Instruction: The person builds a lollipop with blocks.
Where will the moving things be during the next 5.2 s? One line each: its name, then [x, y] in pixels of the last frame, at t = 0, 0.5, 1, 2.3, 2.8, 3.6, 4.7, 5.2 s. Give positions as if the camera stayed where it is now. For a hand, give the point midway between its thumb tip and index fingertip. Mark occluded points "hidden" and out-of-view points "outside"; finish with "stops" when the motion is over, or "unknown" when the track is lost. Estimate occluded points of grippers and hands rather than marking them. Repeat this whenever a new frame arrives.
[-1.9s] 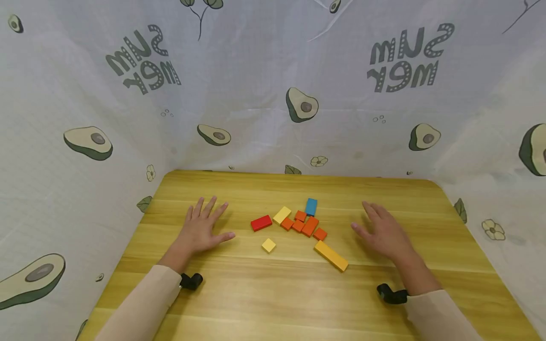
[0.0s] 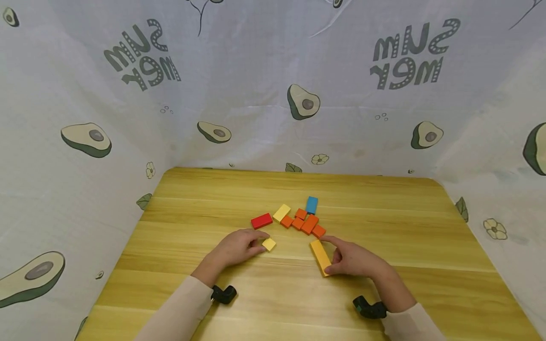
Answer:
long golden-yellow block: [322, 258] [320, 259] [310, 258] [287, 267] [288, 267] [294, 277] [298, 280] [298, 280]
small yellow square block: [269, 244] [269, 244] [270, 241] [271, 239] [281, 239] [292, 250] [293, 249] [295, 254]
left hand: [277, 245] [275, 247] [277, 243] [278, 245] [287, 243] [299, 250] [308, 261] [308, 263]
right hand: [331, 257] [329, 260] [322, 261] [299, 269] [300, 268] [307, 277] [316, 251] [327, 219]

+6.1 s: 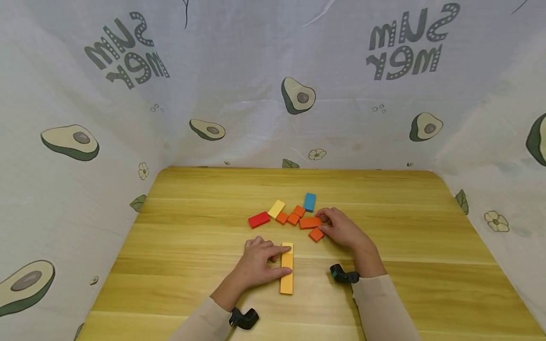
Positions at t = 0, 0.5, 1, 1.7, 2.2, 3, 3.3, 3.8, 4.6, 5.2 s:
orange rectangular block: [311, 223] [312, 222] [296, 232] [289, 237] stops
right hand: [327, 223] [328, 225] [314, 235] [307, 242] [306, 241] [307, 241] [319, 232] [326, 232] [327, 237] [328, 241]

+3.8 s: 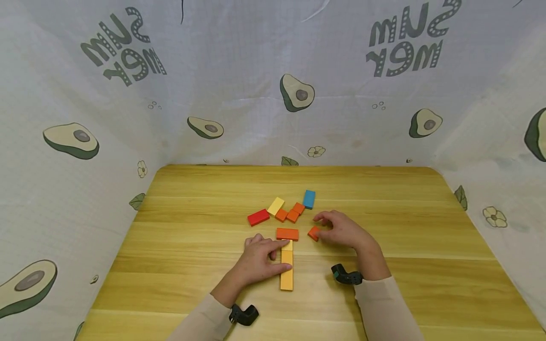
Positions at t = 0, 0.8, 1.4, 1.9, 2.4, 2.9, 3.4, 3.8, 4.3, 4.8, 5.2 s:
small orange square block: [314, 233] [315, 232] [315, 232] [302, 224] [286, 225] [282, 227] stops
right hand: [326, 230] [327, 235] [328, 238] [315, 229] [297, 228] [294, 230] [294, 231] [294, 230] [294, 228] [303, 218] [305, 219]

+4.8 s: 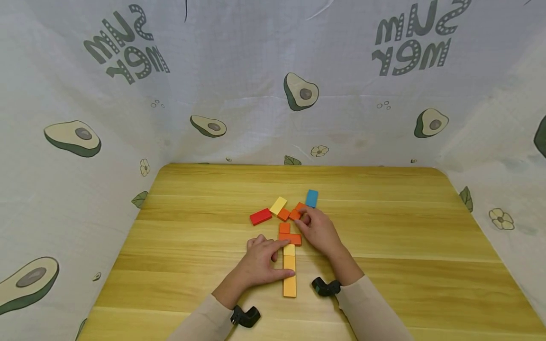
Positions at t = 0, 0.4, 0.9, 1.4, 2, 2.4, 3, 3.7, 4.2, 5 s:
small orange square block: [295, 216] [295, 216] [296, 217] [297, 219] [297, 224] [296, 227] stops
right hand: [306, 219] [308, 219] [309, 221] [310, 222] [309, 227] [308, 230] [307, 229] [307, 229] [307, 229] [319, 213]

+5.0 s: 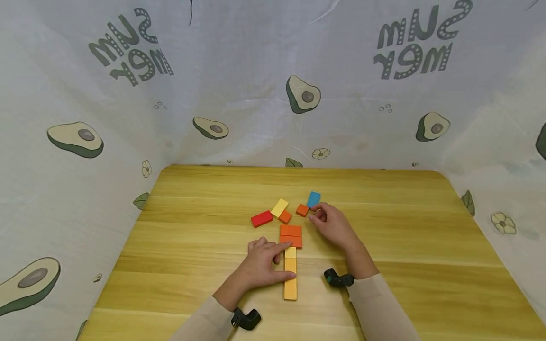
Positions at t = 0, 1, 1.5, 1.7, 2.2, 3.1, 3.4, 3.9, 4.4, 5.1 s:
blue rectangular block: [314, 200] [314, 201] [318, 202] [318, 206] [314, 222] [306, 226] stops
left hand: [305, 261] [306, 261] [305, 261] [306, 261] [306, 262] [306, 261] [306, 261] [306, 262] [306, 261] [272, 219]
right hand: [320, 215] [326, 202] [330, 204] [330, 207] [326, 224] [317, 229] stops

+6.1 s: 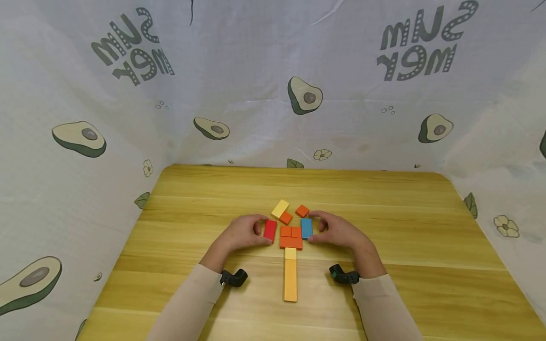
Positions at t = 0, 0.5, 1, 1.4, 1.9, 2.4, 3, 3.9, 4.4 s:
right hand: [318, 230] [318, 229] [318, 230] [318, 231] [318, 231] [318, 231] [318, 226] [299, 220] [298, 222]

